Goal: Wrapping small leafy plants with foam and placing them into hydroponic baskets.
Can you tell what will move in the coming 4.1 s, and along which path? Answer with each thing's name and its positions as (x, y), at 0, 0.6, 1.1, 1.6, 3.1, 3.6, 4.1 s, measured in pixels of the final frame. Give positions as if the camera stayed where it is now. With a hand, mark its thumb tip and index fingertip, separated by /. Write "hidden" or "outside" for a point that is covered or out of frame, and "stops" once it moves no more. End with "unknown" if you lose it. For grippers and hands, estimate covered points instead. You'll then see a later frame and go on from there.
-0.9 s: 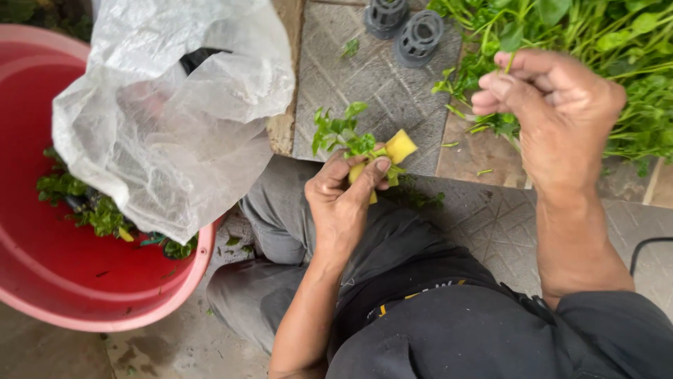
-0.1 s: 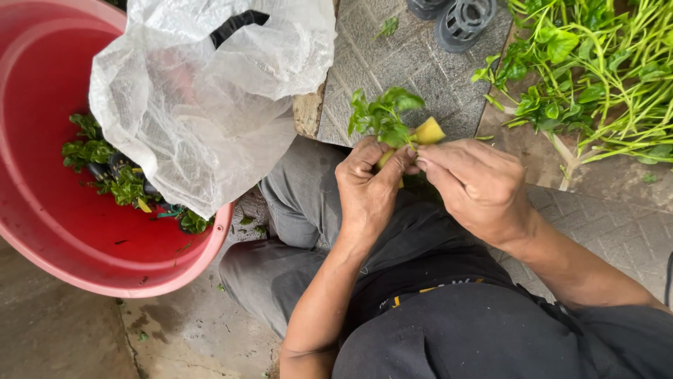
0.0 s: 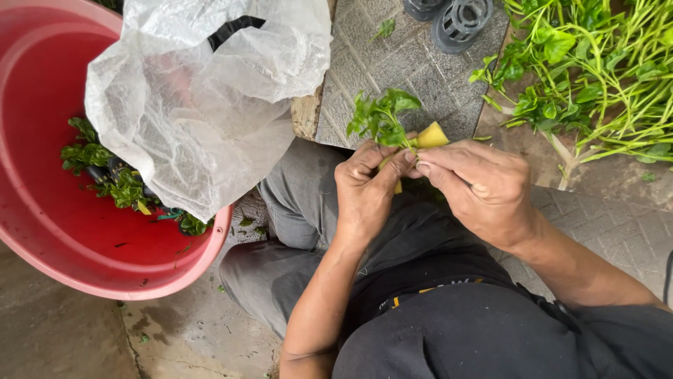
bunch of leafy sprigs: (379, 121) (360, 121) (375, 131) (371, 129) (372, 173) (374, 170) (345, 147)
yellow foam strip: (421, 143) (410, 136) (420, 147) (413, 149) (397, 137) (390, 142) (383, 146)
left hand: (408, 154)/(411, 153) (396, 144)/(398, 137) (407, 155)/(408, 154) (401, 158)/(405, 155) (388, 176)/(388, 154) (382, 184)/(382, 169) (371, 168)/(374, 159)
right hand: (426, 162)/(425, 150) outside/(626, 16) outside (445, 174)/(452, 167) outside unknown

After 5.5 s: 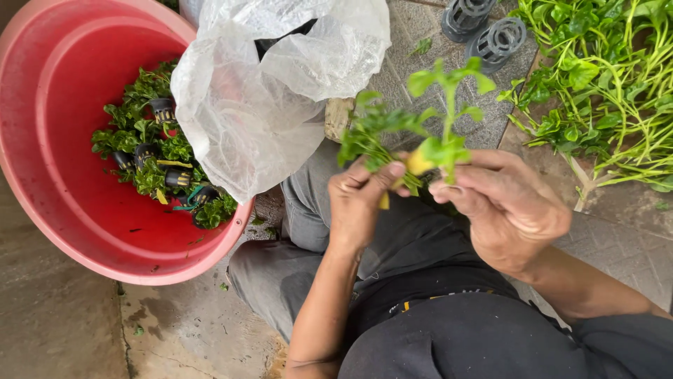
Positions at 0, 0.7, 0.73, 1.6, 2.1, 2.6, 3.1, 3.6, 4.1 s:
bunch of leafy sprigs: (373, 142) (361, 143) (363, 142) (393, 158) (361, 129) (375, 135) (385, 121) (361, 120) (397, 133)
yellow foam strip: (412, 165) (402, 154) (404, 153) (429, 168) (409, 146) (427, 139) (421, 155) (424, 144) (450, 164)
leafy green sprig: (450, 111) (412, 130) (409, 129) (408, 137) hidden hidden hidden hidden hidden
left hand: (393, 165)/(399, 163) (391, 166)/(398, 160) (391, 167)/(396, 161) (415, 185)/(420, 175) (395, 146)/(397, 136) (411, 155)/(411, 141) (398, 148)/(410, 141) (402, 146)/(408, 137) (425, 170)/(430, 157)
right hand: (449, 180)/(454, 166) (442, 188)/(448, 176) (440, 187)/(446, 175) (435, 188)/(438, 178) (465, 166)/(478, 139) (414, 199)/(415, 179) (454, 144)/(451, 131) (454, 172)/(462, 145) (462, 171)/(470, 142)

